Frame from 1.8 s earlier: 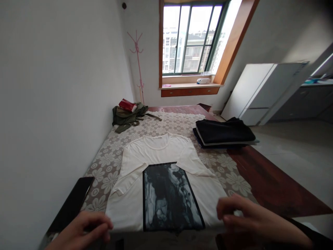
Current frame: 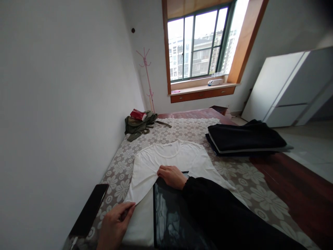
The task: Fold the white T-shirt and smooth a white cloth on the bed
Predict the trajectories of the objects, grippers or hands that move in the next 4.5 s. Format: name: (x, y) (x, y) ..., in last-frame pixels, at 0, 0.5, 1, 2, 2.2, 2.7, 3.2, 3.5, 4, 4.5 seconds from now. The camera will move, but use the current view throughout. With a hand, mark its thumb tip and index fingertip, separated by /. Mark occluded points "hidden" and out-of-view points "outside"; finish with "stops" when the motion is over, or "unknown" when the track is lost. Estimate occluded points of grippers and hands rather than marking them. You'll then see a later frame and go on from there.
white T-shirt with dark print: (166, 193) (167, 192) (168, 200) (166, 190) (173, 191) (177, 189) (172, 167) (173, 170) (175, 170) (170, 165)
left hand: (134, 209)/(136, 206) (134, 207)/(136, 208) (138, 201)/(144, 185) (149, 180)/(148, 169) (150, 169)/(148, 159) (150, 163)/(146, 154) (206, 189)/(213, 182) (207, 186)/(211, 186) (205, 183)/(208, 171) (218, 168)/(213, 156)
right hand: (160, 175)/(158, 177) (159, 178)/(158, 180) (156, 202)/(145, 184) (164, 180)/(162, 164) (186, 169)/(185, 155) (215, 173)/(207, 163) (236, 196)/(230, 194) (237, 201)/(231, 200) (238, 200)/(227, 195) (237, 199)/(229, 199)

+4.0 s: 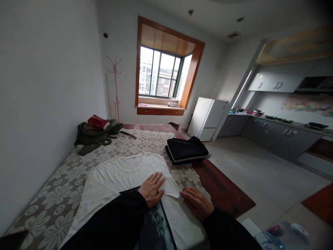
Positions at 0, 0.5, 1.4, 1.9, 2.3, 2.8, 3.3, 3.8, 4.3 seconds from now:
white T-shirt with dark print: (135, 185) (133, 178) (134, 177) (134, 192) (134, 186) stops
left hand: (164, 192)/(166, 180) (173, 175)/(170, 165) (157, 164)/(154, 158) (101, 181)/(94, 173) (101, 183)/(94, 173) (111, 187)/(96, 176) (110, 187)/(93, 177) stops
right hand: (186, 201)/(179, 198) (185, 200)/(180, 202) (161, 180)/(159, 170) (158, 172)/(159, 163) (156, 172)/(160, 161) (153, 175)/(158, 163) (152, 175)/(159, 164) stops

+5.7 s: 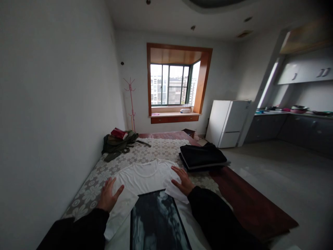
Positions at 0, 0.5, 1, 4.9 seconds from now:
white T-shirt with dark print: (154, 205) (156, 229) (157, 240) (151, 221)
right hand: (173, 182)/(171, 172) outside outside (187, 158)/(187, 159)

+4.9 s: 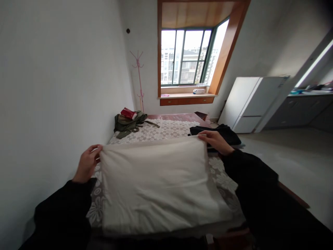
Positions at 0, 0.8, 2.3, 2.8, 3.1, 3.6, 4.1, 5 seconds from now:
white T-shirt with dark print: (159, 186) (157, 176) stops
right hand: (197, 137)/(197, 138) (183, 134)/(181, 134) (213, 193)/(217, 199) (217, 191)/(225, 201) (219, 198)/(226, 203) (183, 183)/(184, 170) (187, 175)/(187, 164) (164, 150)/(168, 143)

